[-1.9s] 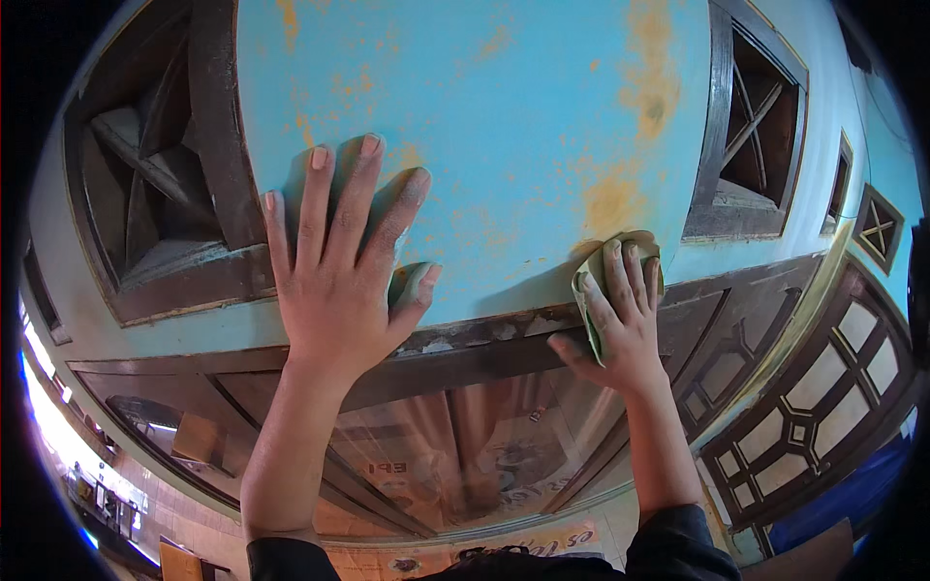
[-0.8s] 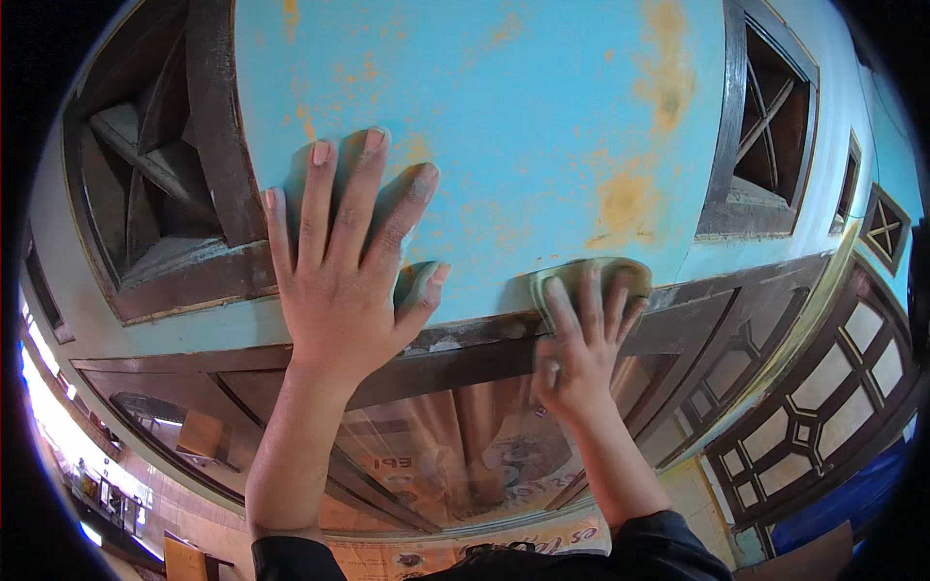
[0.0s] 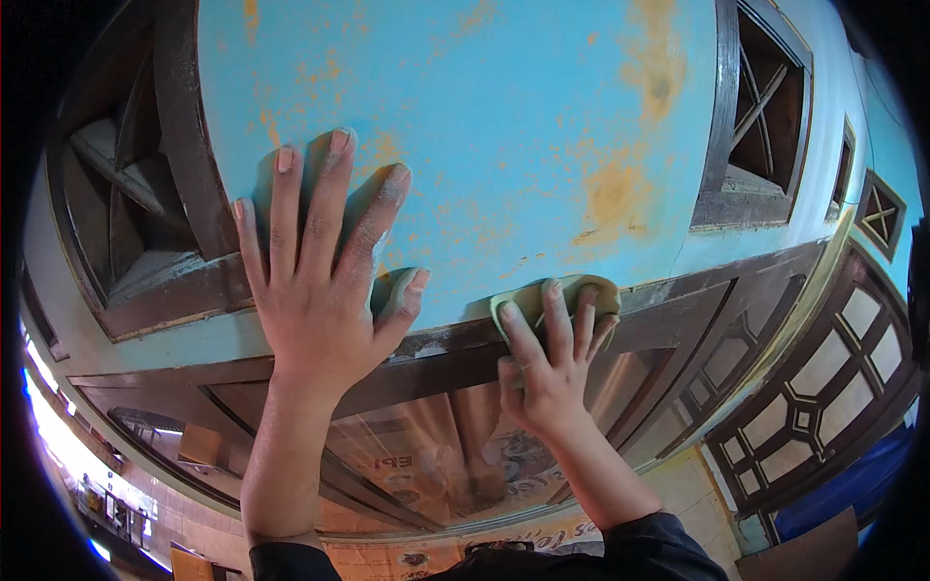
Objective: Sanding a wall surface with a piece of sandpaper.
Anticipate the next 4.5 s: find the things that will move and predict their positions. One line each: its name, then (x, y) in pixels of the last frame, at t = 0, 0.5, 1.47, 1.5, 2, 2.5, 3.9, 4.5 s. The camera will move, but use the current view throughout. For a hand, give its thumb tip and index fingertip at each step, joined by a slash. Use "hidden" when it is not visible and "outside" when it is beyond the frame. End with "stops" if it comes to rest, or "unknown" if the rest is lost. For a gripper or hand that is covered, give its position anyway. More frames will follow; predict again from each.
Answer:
green sandpaper sheet: (555, 309) (554, 318) (667, 276) (675, 279) (684, 272) (675, 270) (679, 262) (709, 263)
left hand: (405, 264)/(400, 179) (405, 266)/(394, 182) (395, 265)/(372, 176) (397, 264)/(372, 174) (393, 261)/(379, 179) (408, 259)/(397, 174) (505, 272)/(509, 197) (516, 272)/(530, 199)
right hand: (509, 355)/(498, 310) (524, 358)/(521, 307) (614, 317)/(616, 273) (626, 307)/(636, 264) (647, 302)/(653, 261) (652, 300)/(657, 259) (651, 293)/(652, 259) (677, 292)/(687, 257)

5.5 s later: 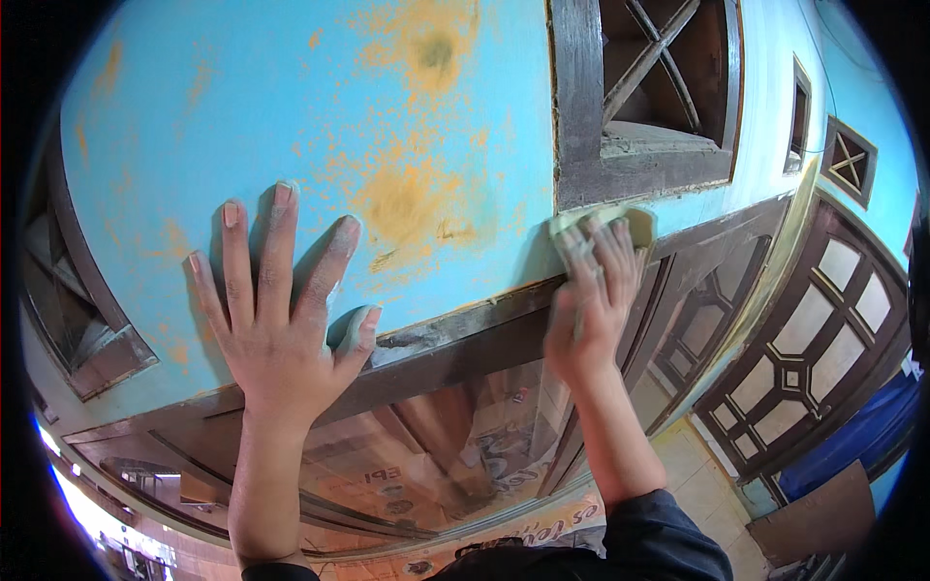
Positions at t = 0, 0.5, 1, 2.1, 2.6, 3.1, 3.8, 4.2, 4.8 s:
green sandpaper sheet: (602, 240) (640, 240) (573, 267) (594, 255) (636, 244) (572, 263) (592, 254) (635, 232) (585, 248)
left hand: (358, 298)/(337, 221) (362, 298)/(338, 222) (353, 299)/(337, 225) (356, 297)/(339, 223) (357, 299)/(341, 225) (355, 298)/(335, 223) (359, 300)/(335, 225) (356, 301)/(333, 228) (337, 317)/(328, 247)
right hand: (563, 284)/(559, 236) (606, 263)/(612, 218) (553, 306)/(554, 258) (557, 299)/(561, 249) (593, 271)/(610, 226) (544, 310)/(535, 265) (572, 307)/(562, 262) (609, 270)/(609, 226) (558, 298)/(553, 252)

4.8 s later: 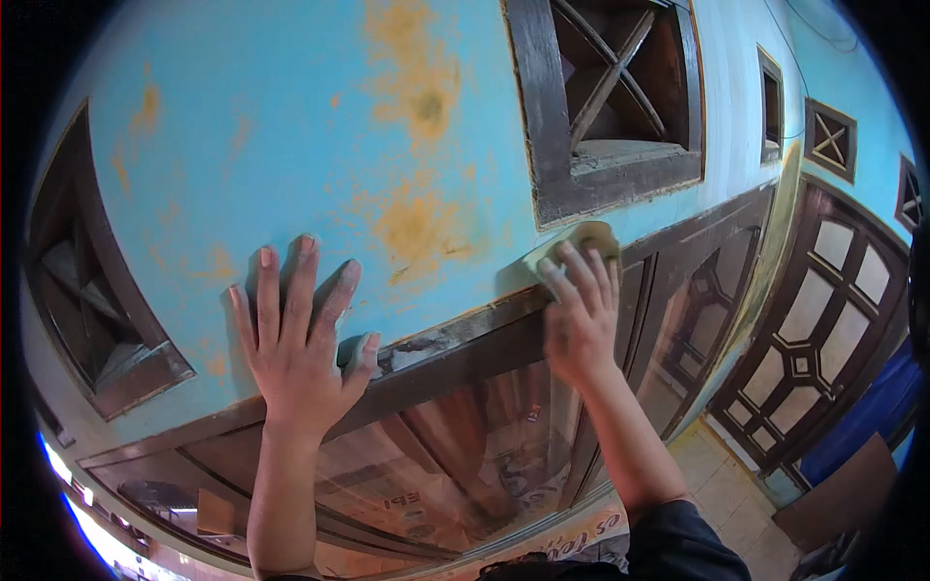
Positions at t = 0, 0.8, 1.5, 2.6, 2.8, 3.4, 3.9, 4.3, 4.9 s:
green sandpaper sheet: (573, 256) (479, 301) (366, 114) (315, 253) (311, 250) (303, 266) (299, 287) (293, 306) (253, 291)
left hand: (358, 330)/(349, 269) (290, 342)/(264, 283) unknown
right hand: (554, 303)/(544, 261) (468, 345)/(436, 320) (386, 192)/(339, 172) (376, 280)/(308, 209) (394, 284)/(316, 213) (415, 255)/(350, 232) (384, 287)/(341, 265) (365, 314)/(334, 282) (366, 185)/(334, 140)

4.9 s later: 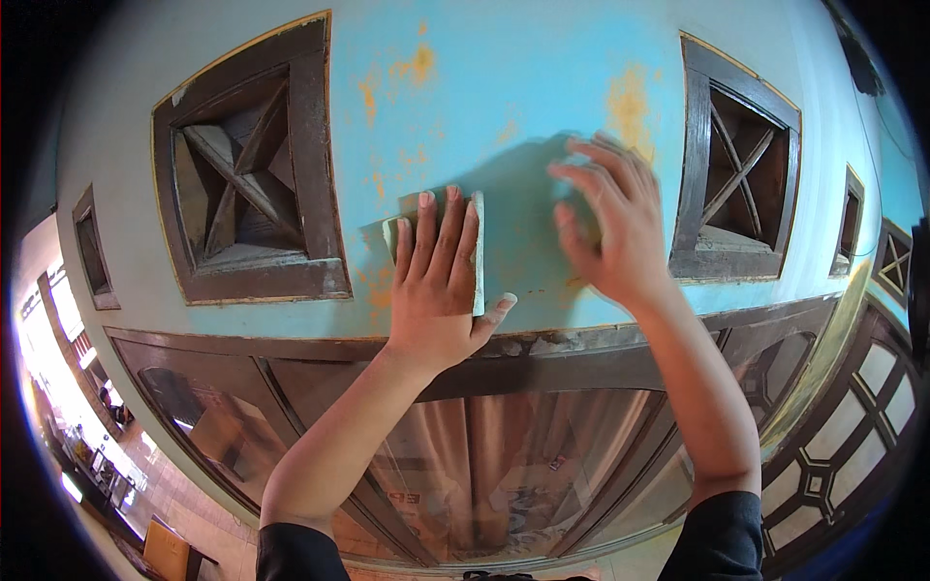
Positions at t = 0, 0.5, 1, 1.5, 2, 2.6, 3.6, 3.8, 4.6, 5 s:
green sandpaper sheet: (436, 250) (408, 186) (411, 187) (374, 175) (358, 138) (419, 226) (409, 197) (461, 210) (450, 236) (450, 311)
left hand: (495, 282)/(467, 204) (450, 210)/(455, 156) (450, 226)/(456, 166) (422, 204)/(403, 143) (415, 169)/(404, 108) (452, 274)/(467, 222) (451, 252)/(467, 204) (485, 260)/(500, 214) (488, 295)/(504, 250) (482, 360)/(489, 302)
right hand: (566, 208)/(561, 169) (580, 192)/(579, 154) (582, 193)/(578, 153) (583, 189)/(582, 149) (583, 189)/(581, 146) (582, 187)/(584, 149) (598, 182)/(602, 144) (616, 178)/(613, 143) (621, 179)/(621, 143) (621, 181)/(622, 146)

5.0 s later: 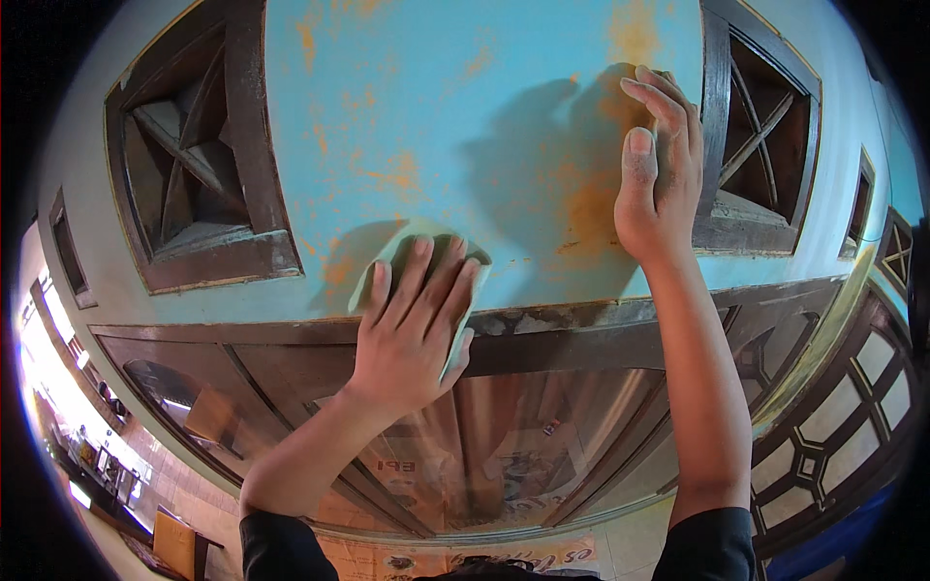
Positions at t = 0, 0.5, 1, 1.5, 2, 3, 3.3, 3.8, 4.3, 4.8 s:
green sandpaper sheet: (423, 283) (353, 325) (363, 315) (343, 300) (385, 322) (372, 322) (405, 330) (334, 316) (378, 320) (395, 319)
left hand: (463, 339)/(468, 273) (388, 350)/(369, 297) (406, 344)/(377, 287) (424, 332)/(380, 276) (439, 356)/(412, 301) (435, 361)/(417, 307) (451, 368)/(439, 314) (414, 356)/(384, 302) (424, 352)/(391, 296) (444, 353)/(425, 300)
right hand: (631, 127)/(630, 86) (625, 138)/(633, 91) (601, 233)/(618, 173) unknown

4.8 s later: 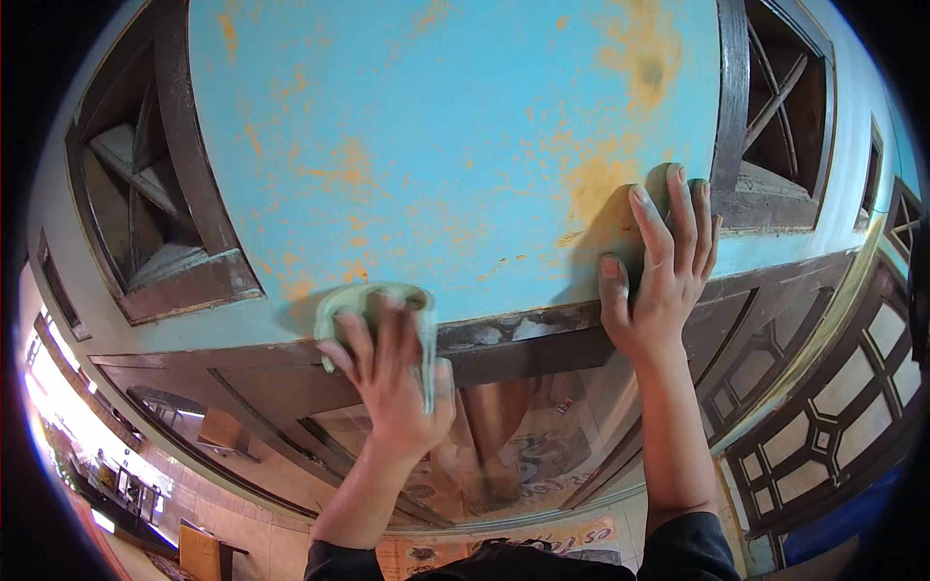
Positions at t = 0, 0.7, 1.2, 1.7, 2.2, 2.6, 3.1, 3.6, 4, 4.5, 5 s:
green sandpaper sheet: (378, 328) (495, 330) (495, 285) (502, 282) (497, 285) (477, 266) (493, 283) (605, 236) (563, 287) (599, 293) (544, 323)
left hand: (437, 361)/(409, 305) (492, 379)/(520, 351) (473, 352)/(486, 347) (417, 320)/(414, 319) (409, 319)/(411, 320) (393, 305)/(404, 300) (402, 320)/(410, 319) (394, 223)/(394, 142) (393, 248)/(392, 165) (382, 253)/(380, 173) (387, 246)/(380, 165)
right hand: (606, 252)/(627, 191) (603, 252)/(623, 191) (628, 325)/(642, 275) (495, 376)/(486, 306) (534, 342)/(492, 304) (501, 322)/(457, 301) (506, 336)/(463, 325) (556, 286)/(542, 230) (526, 328)/(509, 272) (539, 339)/(535, 284) (531, 351)/(519, 303)

